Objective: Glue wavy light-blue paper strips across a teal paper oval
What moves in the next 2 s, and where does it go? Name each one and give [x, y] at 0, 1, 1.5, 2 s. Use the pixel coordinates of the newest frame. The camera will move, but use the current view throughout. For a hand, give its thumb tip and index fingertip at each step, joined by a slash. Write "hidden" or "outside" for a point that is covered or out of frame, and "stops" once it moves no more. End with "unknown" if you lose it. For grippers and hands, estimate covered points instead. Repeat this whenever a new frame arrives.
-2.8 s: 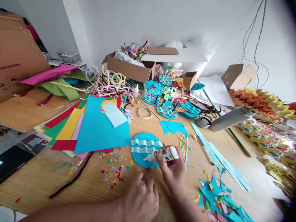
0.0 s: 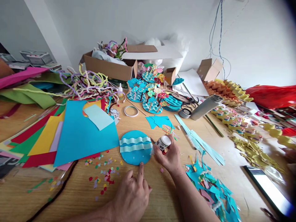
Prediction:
white glue bottle: [162, 144] [152, 127] [146, 128] [173, 163]
teal paper oval with wavy light-blue strips: [136, 147] [136, 147] [139, 151] [140, 157]
left hand: [148, 187]/[143, 185] [149, 191]/[144, 182] [130, 172]/[132, 171] [122, 133]/[124, 139]
right hand: [155, 145]/[161, 144] [154, 123]/[153, 124] [147, 123]/[148, 123] [177, 155]/[172, 153]

